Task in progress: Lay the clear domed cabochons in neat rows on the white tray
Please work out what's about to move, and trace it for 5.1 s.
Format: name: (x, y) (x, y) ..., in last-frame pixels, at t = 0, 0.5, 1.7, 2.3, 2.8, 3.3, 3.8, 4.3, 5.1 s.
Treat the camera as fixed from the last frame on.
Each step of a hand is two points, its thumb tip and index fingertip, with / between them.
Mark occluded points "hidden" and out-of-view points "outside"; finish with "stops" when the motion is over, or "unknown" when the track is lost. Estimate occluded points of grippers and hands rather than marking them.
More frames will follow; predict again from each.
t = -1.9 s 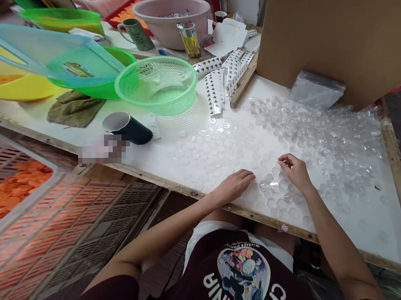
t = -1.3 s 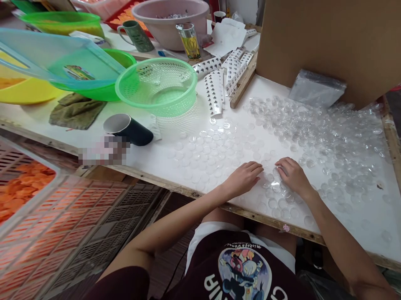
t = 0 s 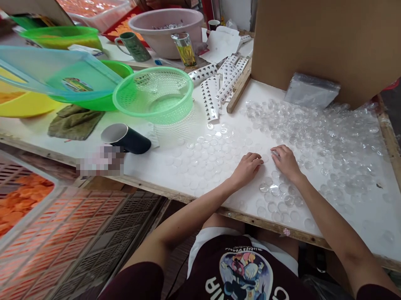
left hand: (258, 165)/(263, 165) (250, 158)/(255, 155) (267, 195)/(276, 186) (253, 178)/(260, 172) (249, 192)/(254, 188) (247, 197)/(252, 188) (255, 193)/(259, 183) (237, 198)/(241, 195) (239, 192)/(241, 186)
right hand: (273, 155)/(270, 151) (275, 157)/(271, 154) (276, 179)/(271, 172) (277, 173)/(272, 168) (284, 169)/(278, 165) (271, 183)/(267, 180) (259, 191)/(253, 186) (253, 198)/(246, 193) (257, 194)/(250, 190)

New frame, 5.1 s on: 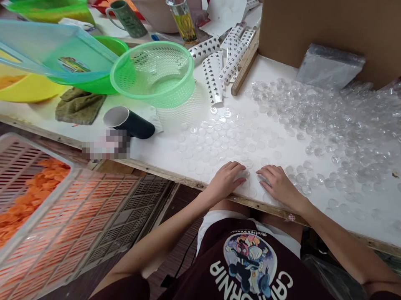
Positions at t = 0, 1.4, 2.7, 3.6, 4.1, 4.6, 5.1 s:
left hand: (243, 177)/(246, 172) (246, 189)/(246, 188) (256, 181)/(254, 183) (240, 176)/(240, 156) (248, 180)/(246, 152) (256, 182)/(253, 151) (260, 180)/(258, 151)
right hand: (262, 179)/(255, 175) (271, 182)/(268, 182) (268, 177)/(265, 176) (275, 172)/(273, 171) (269, 170)/(266, 171) (268, 172)/(267, 172) (268, 172)/(268, 174)

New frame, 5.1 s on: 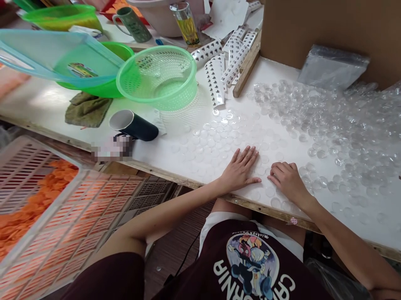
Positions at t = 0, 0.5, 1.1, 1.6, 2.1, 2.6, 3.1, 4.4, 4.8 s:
left hand: (262, 182)/(260, 153) (264, 181)/(264, 155) (187, 165)/(182, 163) (190, 164)/(187, 166) (192, 161)/(185, 167) (181, 162)/(181, 159) (189, 168)/(188, 166) (256, 185)/(258, 183) (265, 179)/(270, 175)
right hand: (270, 174)/(270, 176) (272, 173)/(272, 176) (276, 174)/(279, 178) (278, 173)/(278, 176) (276, 173)/(273, 173) (276, 171)/(273, 170) (273, 176)/(270, 176) (282, 175)/(279, 169) (296, 173)/(294, 168)

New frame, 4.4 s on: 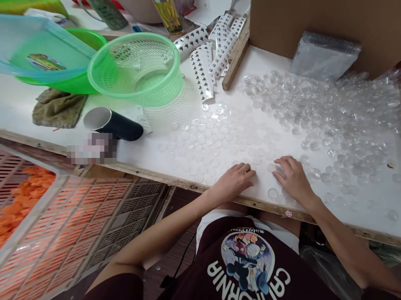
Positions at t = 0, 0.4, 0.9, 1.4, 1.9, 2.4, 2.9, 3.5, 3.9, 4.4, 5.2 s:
clear domed cabochon: hidden hidden (291, 148) (291, 151) (288, 148) (281, 144) hidden hidden hidden hidden hidden
left hand: (250, 181)/(252, 179) (259, 175)/(263, 170) (267, 177)/(274, 173) (265, 178)/(269, 176) (264, 180)/(267, 177) (261, 175)/(265, 174) (259, 174)/(265, 172) stops
right hand: (276, 170)/(273, 163) (290, 166)/(288, 162) (287, 151)/(286, 144) (293, 156)/(290, 150) (289, 151)/(287, 150) (282, 146)/(278, 147) (289, 142)/(287, 141) (288, 141)/(286, 137) (287, 164)/(281, 161) (301, 148)/(296, 142) (307, 140)/(305, 136)

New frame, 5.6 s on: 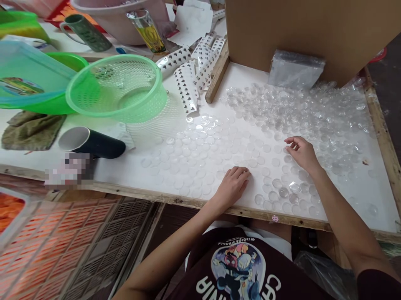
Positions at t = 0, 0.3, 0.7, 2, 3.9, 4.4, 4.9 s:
clear domed cabochon: (373, 209) (373, 209) (373, 209) (373, 209) hidden (277, 137) hidden
right hand: (285, 148)/(283, 143) (287, 149)/(284, 146) (281, 141)/(282, 138) (277, 142)/(277, 139) unknown

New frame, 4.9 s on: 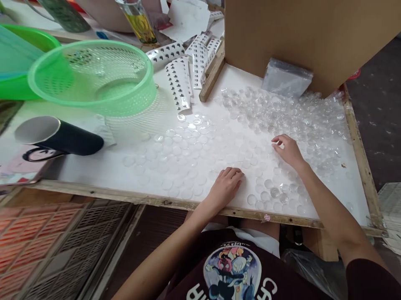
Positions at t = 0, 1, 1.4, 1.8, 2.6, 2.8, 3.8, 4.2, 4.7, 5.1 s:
clear domed cabochon: hidden hidden hidden hidden hidden hidden (285, 168) (286, 165) (284, 170) (273, 172)
left hand: (238, 180)/(244, 178) (238, 180)/(245, 178) (239, 180)/(244, 178) (237, 178)/(243, 176) (237, 178)/(243, 175) (237, 178)/(243, 175) (237, 178)/(243, 176) (245, 181)/(251, 177) (250, 187)/(258, 182) (254, 191)/(264, 184)
right hand: (273, 144)/(271, 142) (274, 144)/(270, 140) (273, 145)/(267, 143) (279, 159)/(276, 155) (275, 147)/(269, 142) (272, 145)/(266, 142) (281, 170)/(280, 168) (283, 170)/(284, 164) (283, 173)/(281, 170) (274, 174)/(269, 171)

